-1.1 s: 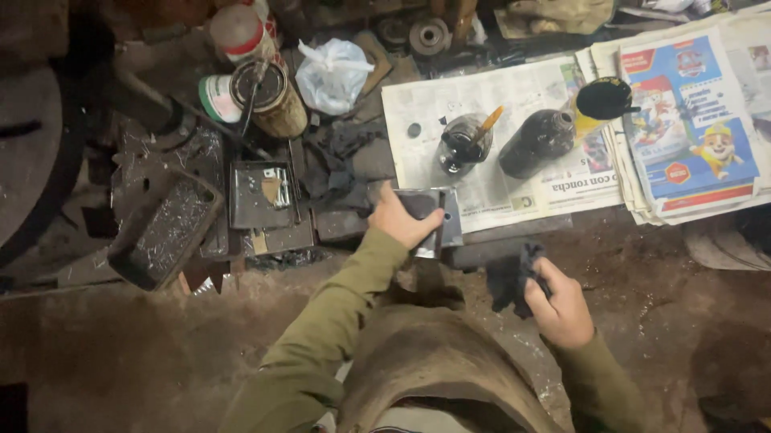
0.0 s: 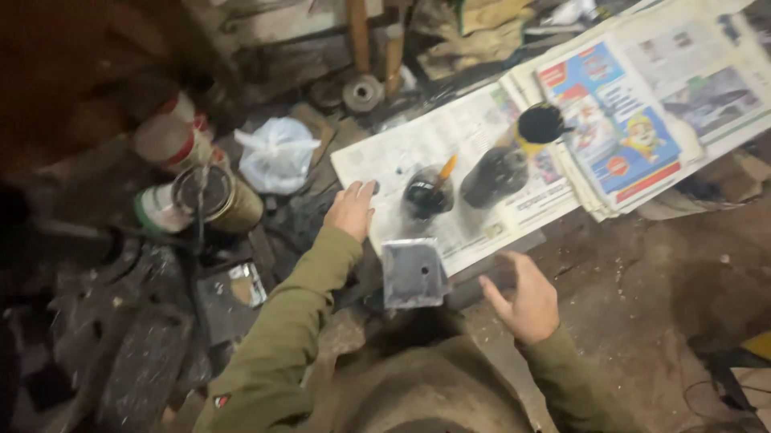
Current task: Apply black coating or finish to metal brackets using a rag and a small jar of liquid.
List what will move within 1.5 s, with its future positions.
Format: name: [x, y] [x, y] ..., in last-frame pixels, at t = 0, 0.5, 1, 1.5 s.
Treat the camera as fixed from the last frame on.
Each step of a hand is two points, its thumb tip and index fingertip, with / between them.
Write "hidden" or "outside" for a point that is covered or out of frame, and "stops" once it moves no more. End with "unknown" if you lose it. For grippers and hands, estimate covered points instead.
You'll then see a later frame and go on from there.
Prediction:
dark plastic bottle: [494, 177] [487, 163] [368, 131] [371, 214]
small black bottle cap: [375, 188] [355, 190] [298, 215] hidden
left hand: [373, 213]/[373, 184] [359, 198]/[355, 183] [307, 224]/[289, 206] [372, 211]/[361, 192]
right hand: [479, 279]/[497, 253] [476, 181]/[517, 125] [378, 162]/[376, 74] [384, 229]/[352, 187]

